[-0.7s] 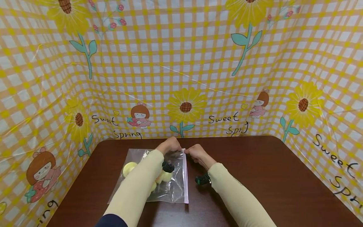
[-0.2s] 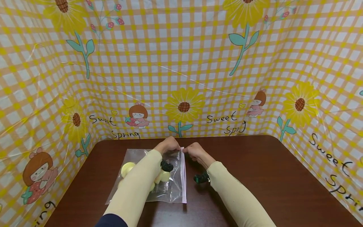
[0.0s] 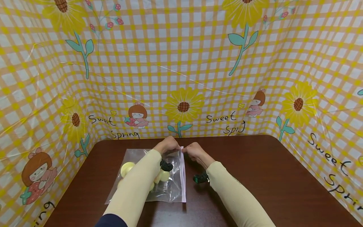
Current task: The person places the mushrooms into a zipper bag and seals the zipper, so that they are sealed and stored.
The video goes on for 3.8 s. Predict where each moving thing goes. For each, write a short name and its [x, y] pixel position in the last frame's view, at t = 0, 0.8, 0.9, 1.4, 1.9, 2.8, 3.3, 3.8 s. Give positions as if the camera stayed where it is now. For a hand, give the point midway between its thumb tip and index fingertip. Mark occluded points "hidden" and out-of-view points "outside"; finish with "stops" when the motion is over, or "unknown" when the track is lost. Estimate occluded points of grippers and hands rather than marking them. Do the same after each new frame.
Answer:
clear zipper bag with pink seal: [151, 175] [151, 172] [151, 172] [151, 171] [152, 170] [154, 168] stops
left hand: [188, 148] [187, 145] [187, 145] [187, 142] [187, 141] stops
right hand: [195, 151] [194, 155] [194, 155] [195, 161] [194, 168] [196, 184] [197, 191] [198, 192]

